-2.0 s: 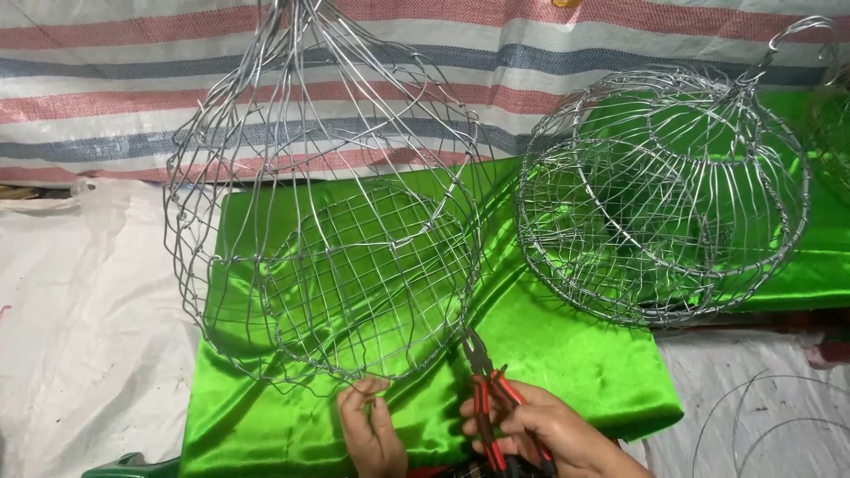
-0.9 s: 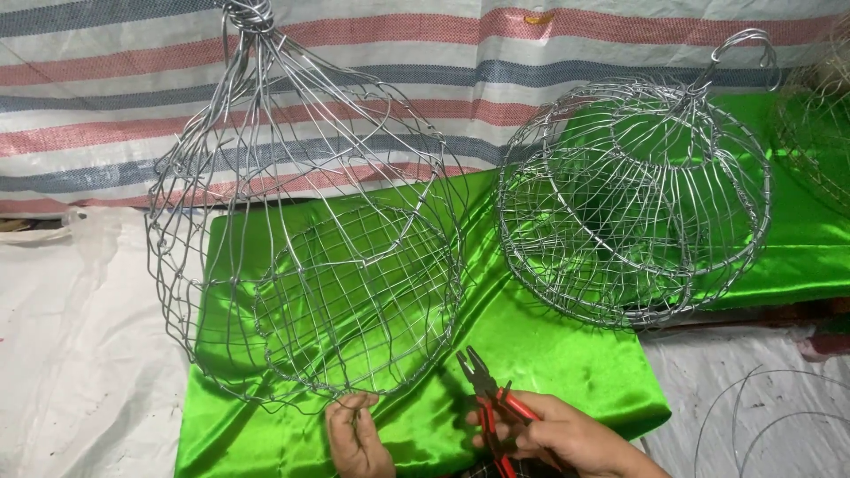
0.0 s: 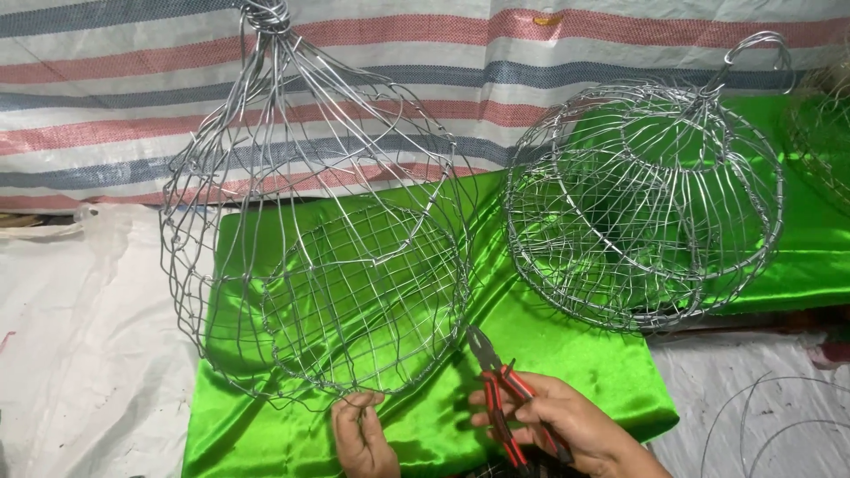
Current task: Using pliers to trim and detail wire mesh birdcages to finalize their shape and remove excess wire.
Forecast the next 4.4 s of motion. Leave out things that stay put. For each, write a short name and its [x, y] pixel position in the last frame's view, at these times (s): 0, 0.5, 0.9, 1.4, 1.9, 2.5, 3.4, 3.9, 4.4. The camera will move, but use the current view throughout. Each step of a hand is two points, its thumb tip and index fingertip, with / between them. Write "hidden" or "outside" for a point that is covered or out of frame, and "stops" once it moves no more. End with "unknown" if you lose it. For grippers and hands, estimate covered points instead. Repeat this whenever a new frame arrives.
red-and-black pliers: [498, 378] [462, 443] [440, 421] [452, 407] [429, 406] [431, 411] [440, 439] [415, 418] [419, 417]
teardrop wire birdcage with long hook: [319, 235] [334, 233] [339, 229] [324, 230] [325, 234] [333, 235] stops
left hand: [369, 413]/[373, 398] [391, 409]/[387, 389] [399, 405]/[400, 392] [377, 403]/[391, 385] [381, 405]/[393, 388] [392, 403]/[401, 390] [389, 400]/[401, 395] [381, 399]/[401, 399] [383, 400]/[398, 392]
right hand: [516, 420]/[480, 386] outside [472, 460]/[441, 447] [475, 446]/[471, 444] [465, 449]/[438, 441] [460, 464]/[458, 458] outside [444, 462]/[436, 459] [452, 464]/[443, 464]

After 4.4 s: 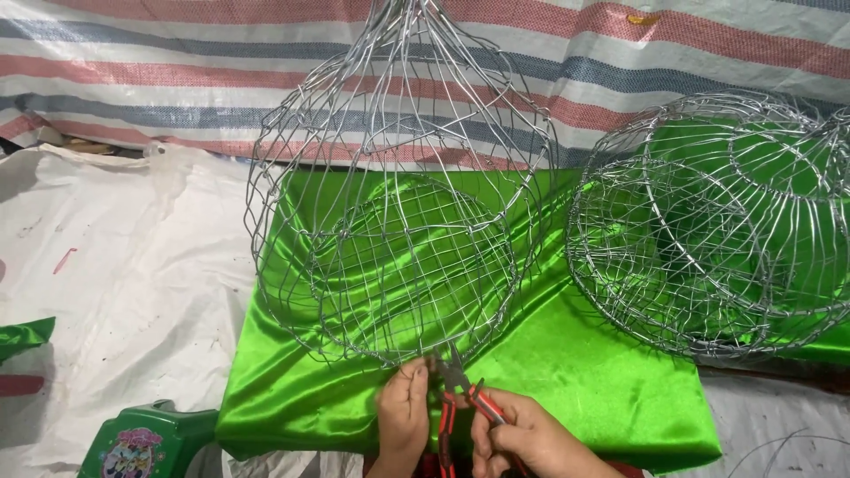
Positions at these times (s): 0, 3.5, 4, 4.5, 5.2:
red-and-black pliers: [460, 394] hidden hidden [560, 366] [501, 295]
teardrop wire birdcage with long hook: [402, 206] [419, 218] [419, 220] [422, 221] [412, 216]
left hand: [421, 371]/[436, 367] [479, 224]/[476, 222] [480, 217]/[480, 223] [494, 261]/[474, 217] [486, 262]/[459, 221]

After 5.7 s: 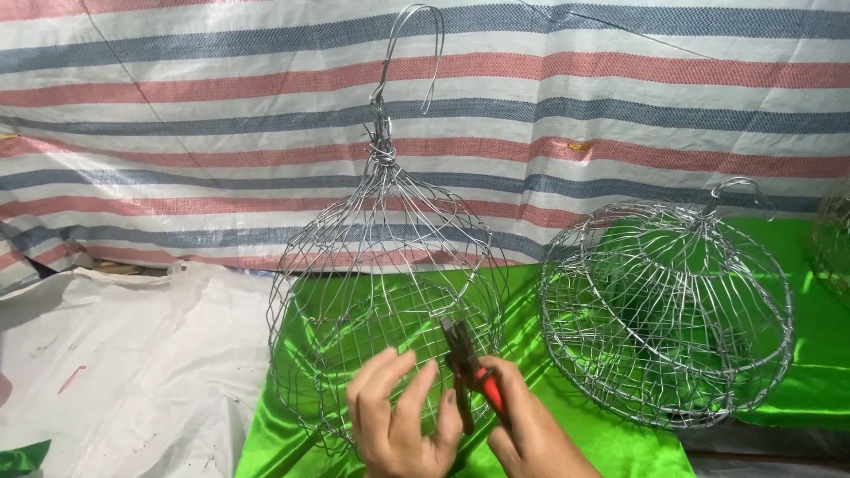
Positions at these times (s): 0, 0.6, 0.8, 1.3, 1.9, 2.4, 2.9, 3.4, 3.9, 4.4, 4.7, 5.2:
red-and-black pliers: [471, 372] [466, 358] [462, 369] [461, 365] [469, 375] [460, 364] [463, 362] [473, 357] [469, 366] [433, 398] [493, 398] [507, 369]
left hand: [446, 389]/[427, 366] [446, 345]/[420, 308] [441, 346]/[420, 309] [441, 347]/[419, 311] [439, 342]/[422, 309] [438, 343]/[420, 309] [437, 341]/[418, 309] [438, 344]/[421, 312] [417, 333]/[421, 309] [412, 373]/[400, 330] [435, 329]/[405, 308] [460, 445]/[449, 402]
right hand: [499, 430]/[470, 365] [484, 411]/[470, 350] [489, 423]/[466, 360] [474, 418]/[465, 359] [492, 427]/[465, 369] [479, 414]/[461, 356] [477, 407]/[461, 359] [476, 386]/[470, 362] [470, 391]/[454, 397] [430, 471]/[396, 395] [495, 456]/[468, 404] [518, 406]/[496, 348]

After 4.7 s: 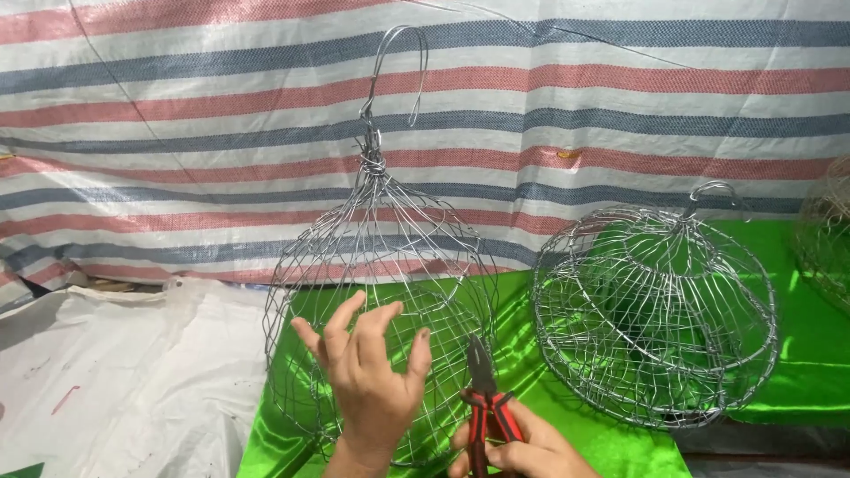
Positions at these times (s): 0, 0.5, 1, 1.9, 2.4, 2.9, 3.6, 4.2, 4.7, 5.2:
red-and-black pliers: [486, 398] [499, 369] [475, 363] [452, 354] [454, 347] [455, 361] [462, 366] [460, 359] [457, 348] [448, 346]
left hand: [426, 331]/[397, 311] [455, 447]/[443, 403] [462, 400]/[462, 398] [445, 403]/[464, 398] [475, 424]/[464, 385] [473, 437]/[451, 396] [454, 408]/[466, 413] [448, 415]/[472, 415] [485, 449]/[460, 402] [490, 441]/[464, 393]
right hand: [489, 456]/[463, 406] [510, 405]/[488, 349] [483, 403]/[463, 356] [460, 399]/[447, 391] [457, 380]/[453, 386] [455, 420]/[447, 379] [474, 432]/[447, 377] [485, 432]/[439, 385] [478, 418]/[440, 375] [460, 408]/[440, 380]

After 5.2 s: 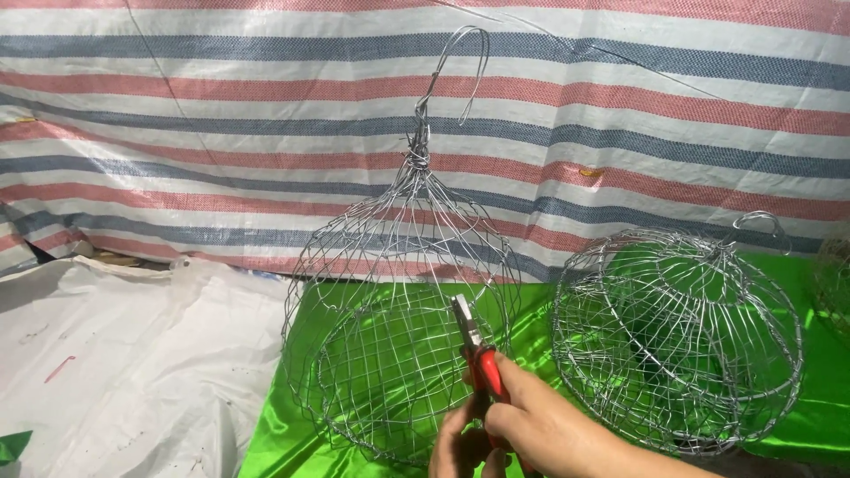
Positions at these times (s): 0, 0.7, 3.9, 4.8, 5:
red-and-black pliers: [478, 353] [479, 349] [504, 390] [507, 349] [506, 352]
left hand: [510, 454]/[486, 403] [404, 354]/[392, 332] [540, 458]/[532, 446] [544, 410]/[539, 404] [537, 400]/[546, 390]
right hand: [490, 418]/[466, 388] [500, 414]/[457, 378] [546, 422]/[535, 349] [547, 371]/[534, 323] [534, 469]/[534, 342]

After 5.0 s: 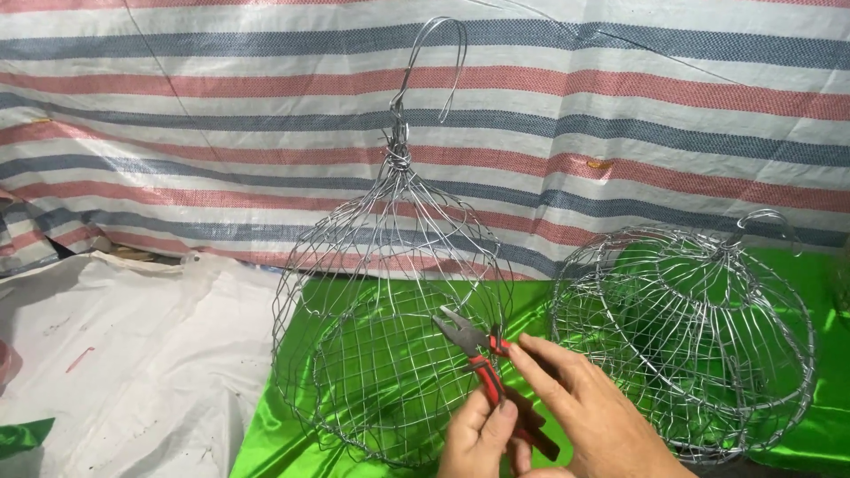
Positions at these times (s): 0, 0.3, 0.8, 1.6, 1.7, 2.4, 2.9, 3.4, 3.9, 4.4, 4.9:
red-and-black pliers: [486, 353] [496, 346] [499, 328] [485, 301] [485, 297] [531, 276] [475, 384] [457, 364] [459, 354] [480, 345] [495, 325]
teardrop wire birdcage with long hook: [393, 313] [393, 313] [393, 313] [388, 305] stops
left hand: [515, 404]/[527, 393] [524, 390]/[536, 368] [456, 401]/[450, 390] [449, 367]/[435, 371] [449, 366]/[435, 369] [446, 368]/[432, 370] [442, 399]/[423, 382] [436, 389]/[418, 363] [434, 390]/[415, 366] [444, 392]/[428, 370] [448, 393]/[433, 379]
right hand: [510, 474]/[513, 345] [528, 403]/[515, 321] [546, 345]/[511, 292] [552, 295]/[497, 303] [553, 296]/[501, 304] [599, 313]/[554, 243] [492, 466]/[457, 404] [457, 437]/[441, 377] [455, 412]/[452, 367] [479, 388]/[480, 355] [507, 350]/[513, 356]

